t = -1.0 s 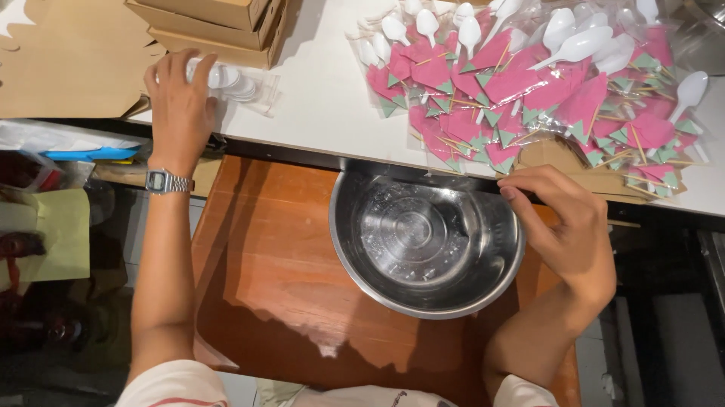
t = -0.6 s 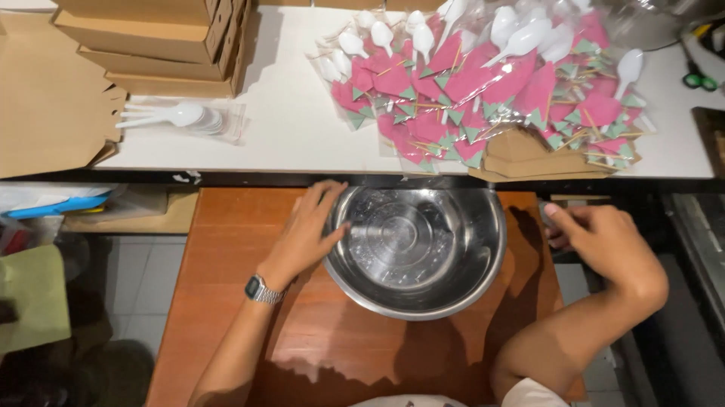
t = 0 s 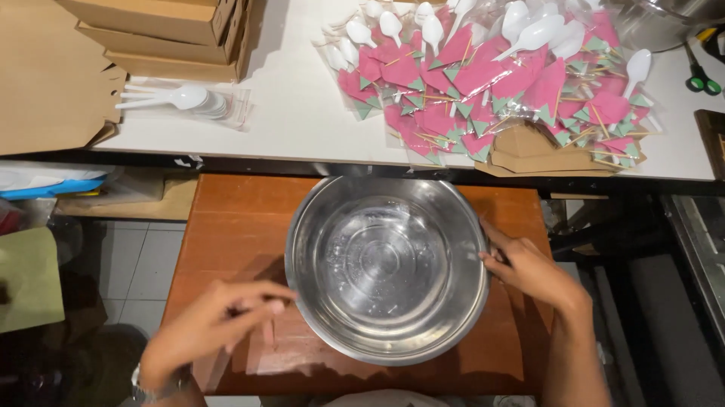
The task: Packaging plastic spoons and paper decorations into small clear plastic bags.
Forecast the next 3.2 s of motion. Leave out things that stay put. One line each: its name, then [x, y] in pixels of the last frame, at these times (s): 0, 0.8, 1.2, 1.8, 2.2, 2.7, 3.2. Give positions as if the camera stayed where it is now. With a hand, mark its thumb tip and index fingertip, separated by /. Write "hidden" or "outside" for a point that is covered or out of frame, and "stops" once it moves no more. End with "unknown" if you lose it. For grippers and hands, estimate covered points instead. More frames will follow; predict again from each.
stainless steel bowl: [387, 266] [389, 282] [389, 282] [389, 282] [389, 282] [397, 286] [349, 313]
clear bag with white spoon and pink paper decoration: [434, 58] [434, 58] [407, 49] [386, 173] [403, 229] [429, 262] [412, 241]
left hand: [283, 306]/[303, 289] [341, 174]/[344, 166] [324, 141]/[327, 138] [379, 177]/[381, 158] [354, 204]/[347, 195] [304, 274]/[287, 270] [270, 306]/[248, 342]
right hand: [478, 260]/[473, 220] [479, 27]/[484, 51] [397, 76]/[420, 49] [393, 201]/[411, 159] [421, 232]/[417, 224] [442, 271]/[434, 256] [416, 253]/[422, 250]

